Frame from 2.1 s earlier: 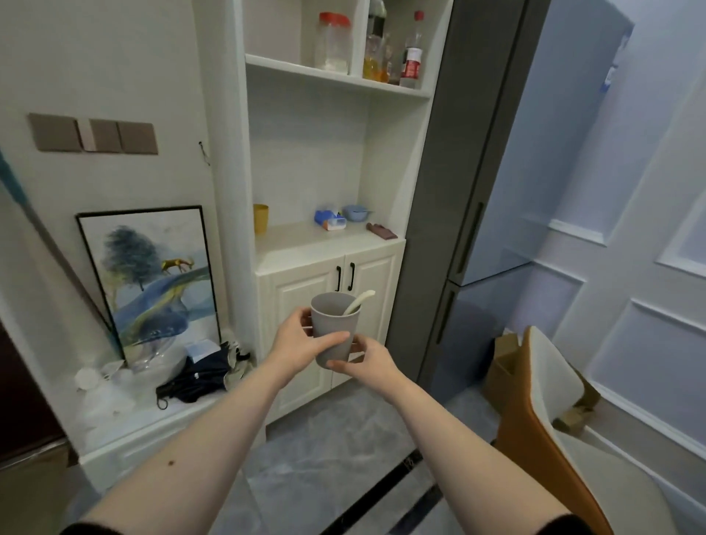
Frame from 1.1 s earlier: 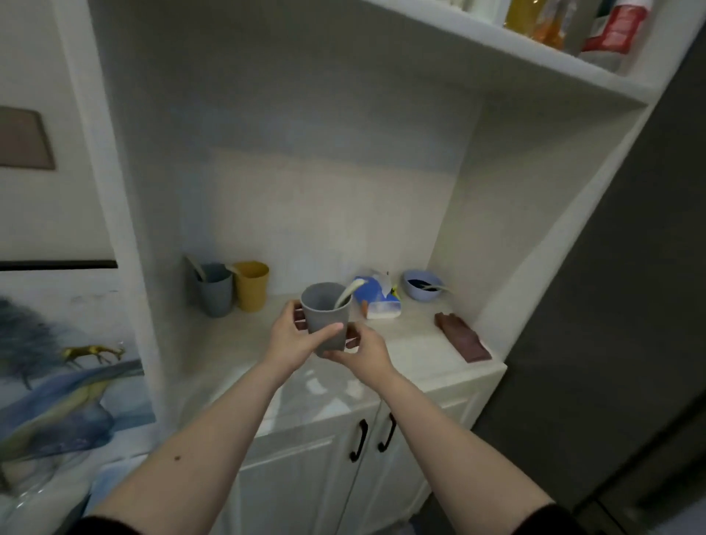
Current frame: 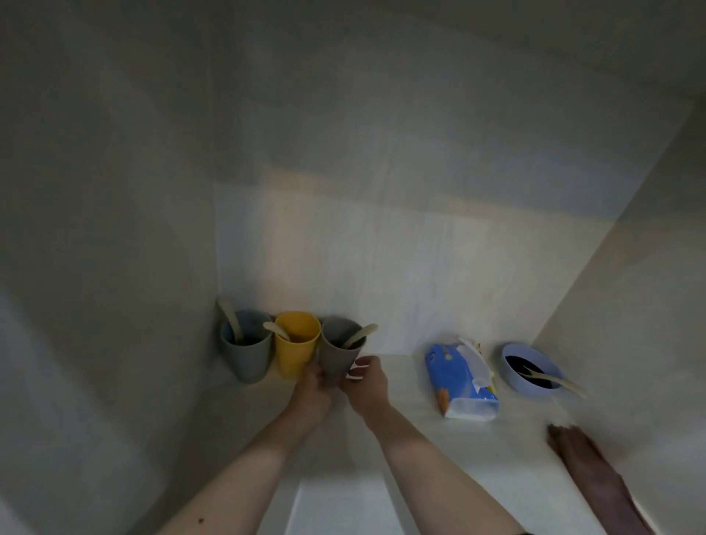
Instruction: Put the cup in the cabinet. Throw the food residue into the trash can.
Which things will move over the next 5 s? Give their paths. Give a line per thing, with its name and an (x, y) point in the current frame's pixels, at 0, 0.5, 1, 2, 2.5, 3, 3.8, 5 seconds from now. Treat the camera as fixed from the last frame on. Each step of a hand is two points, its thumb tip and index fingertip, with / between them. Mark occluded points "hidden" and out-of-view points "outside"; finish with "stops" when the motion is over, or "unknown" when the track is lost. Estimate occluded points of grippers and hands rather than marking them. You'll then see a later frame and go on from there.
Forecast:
left hand: (328, 382)/(332, 369) (324, 383)/(332, 367) (367, 397)/(380, 392) unknown
right hand: (342, 382)/(356, 369) (356, 382)/(358, 364) (401, 404)/(407, 385) unknown

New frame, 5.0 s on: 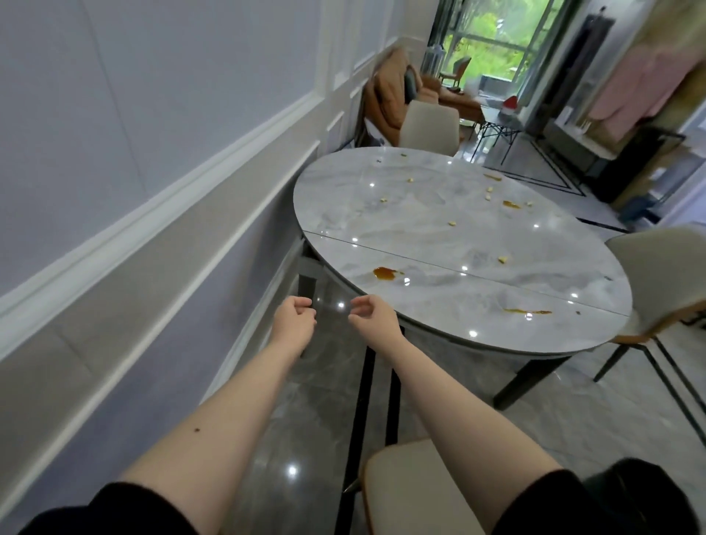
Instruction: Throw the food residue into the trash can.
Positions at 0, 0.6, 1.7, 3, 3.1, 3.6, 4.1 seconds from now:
small yellow food scrap: (452, 224) (452, 224) (452, 224) (443, 220) (442, 220) (426, 201) (424, 199)
left hand: (307, 310)/(311, 301) (315, 224)/(318, 220) (383, 193)/(386, 192) (409, 200)/(412, 200) (408, 193)/(411, 194) (409, 177)/(408, 173) (406, 181)/(410, 179)
right hand: (352, 314)/(352, 303) (345, 231)/(344, 224) (399, 201)/(400, 199) (447, 222)/(447, 221) (443, 218)/(444, 217) (425, 200)/(425, 199) (422, 198)/(424, 197)

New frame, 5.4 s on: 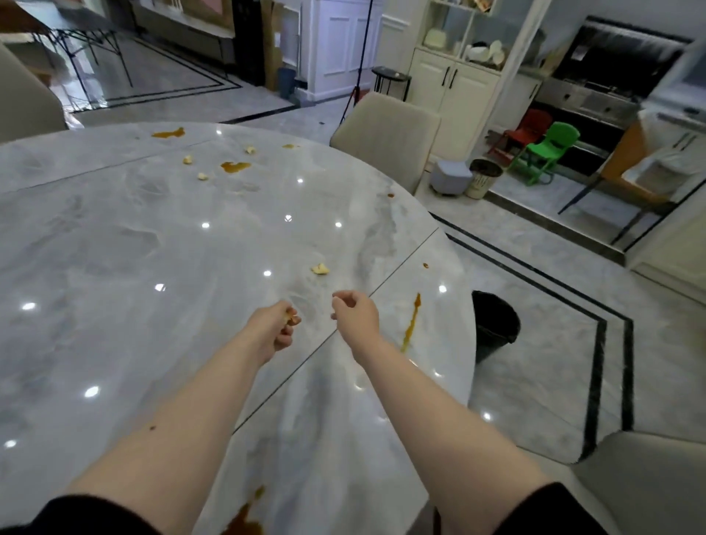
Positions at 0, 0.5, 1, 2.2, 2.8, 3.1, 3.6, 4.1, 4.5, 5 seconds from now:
left hand: (291, 309)/(293, 314) (463, 341)/(472, 345) outside outside outside outside (705, 441)/outside (701, 382)/outside (667, 310)/(684, 305) (578, 285)/(591, 280)
right hand: (336, 300)/(331, 296) (509, 353)/(501, 344) outside outside outside outside outside outside (697, 281)/(687, 282) (595, 263)/(582, 266)

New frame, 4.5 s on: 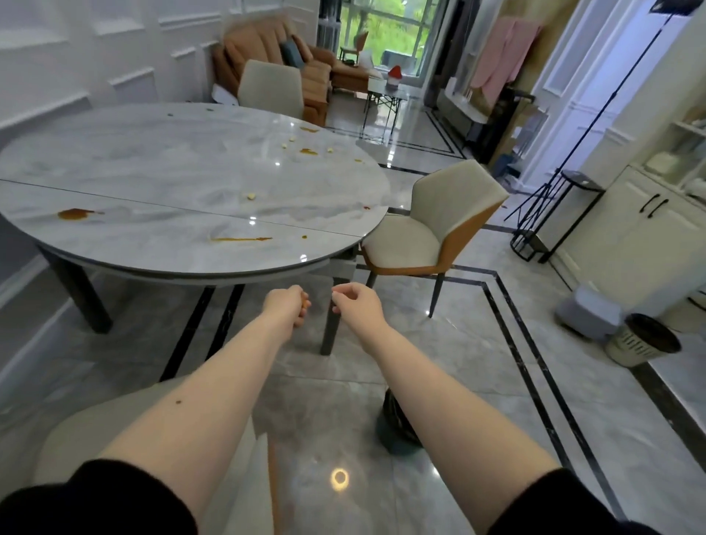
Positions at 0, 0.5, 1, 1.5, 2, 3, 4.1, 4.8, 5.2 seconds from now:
larger yellow food scrap: (250, 196) (250, 196) (250, 196) (250, 196) (250, 196) (338, 200) (473, 357) hidden hidden
left hand: (299, 296)/(308, 299) (290, 251)/(296, 251) (283, 211)/(290, 210) (262, 186)/(267, 190) (240, 192)/(240, 196) (321, 193)/(322, 196) (452, 348)/(454, 355) (440, 360)/(436, 370) (457, 349)/(459, 357)
right hand: (335, 291)/(331, 287) (313, 246)/(310, 245) (316, 196)/(311, 197) (288, 187)/(284, 188) (257, 191)/(248, 184) (336, 198)/(336, 199) (471, 355)/(470, 356) (456, 378)/(456, 376) (473, 366)/(474, 364)

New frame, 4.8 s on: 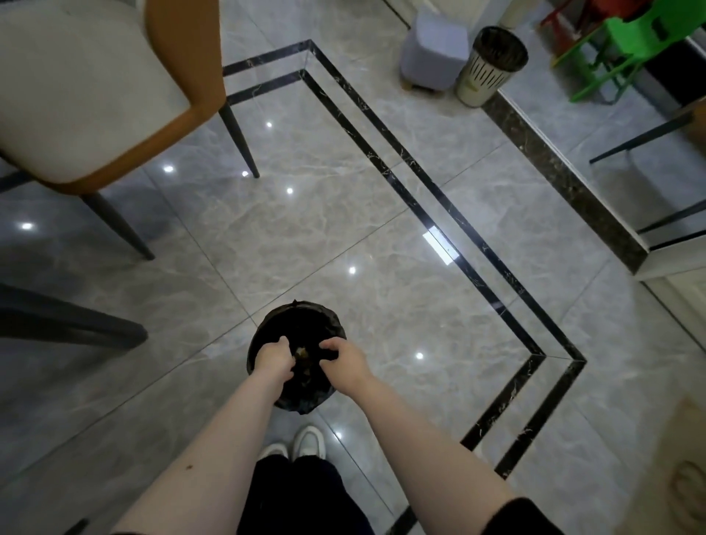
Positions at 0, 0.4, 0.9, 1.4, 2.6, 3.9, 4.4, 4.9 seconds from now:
left hand: (284, 337)/(288, 346) (299, 320)/(310, 327) (394, 239)/(386, 242) (514, 103)/(514, 111) outside outside outside outside
right hand: (323, 359)/(322, 342) (338, 342)/(338, 324) (435, 257)/(431, 240) (567, 129)/(555, 122) outside outside outside outside

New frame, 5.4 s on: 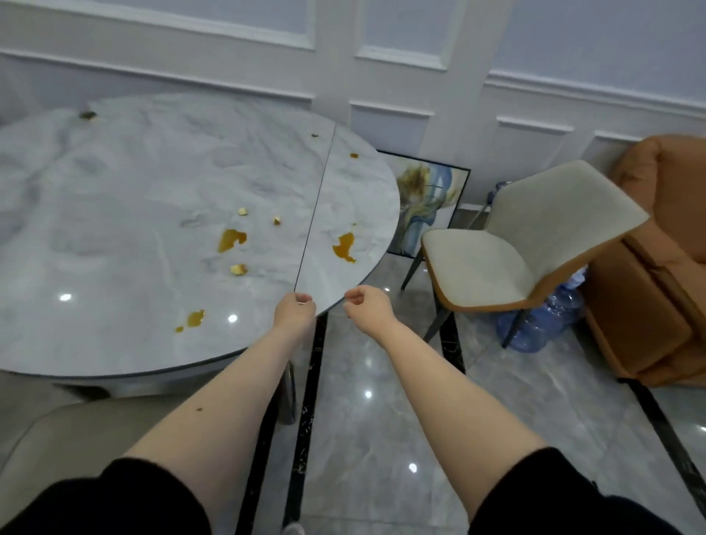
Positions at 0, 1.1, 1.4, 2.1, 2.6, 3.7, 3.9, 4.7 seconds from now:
small yellow food scrap: (238, 269) (248, 247) (251, 241) hidden hidden hidden hidden hidden
small yellow food scrap: (277, 221) (277, 221) (273, 222) (272, 213) (281, 205) (199, 272) (157, 344) outside
left hand: (307, 303)/(310, 298) (247, 265)/(238, 262) (253, 239)/(248, 240) (247, 207)/(236, 204) (245, 201)/(242, 199) (164, 303)/(166, 303) (113, 392)/(121, 385) unknown
right hand: (349, 304)/(347, 296) (275, 233)/(272, 229) (273, 216)/(266, 208) (274, 205)/(267, 205) (282, 197)/(275, 196) (194, 270)/(186, 271) (155, 351)/(147, 353) outside

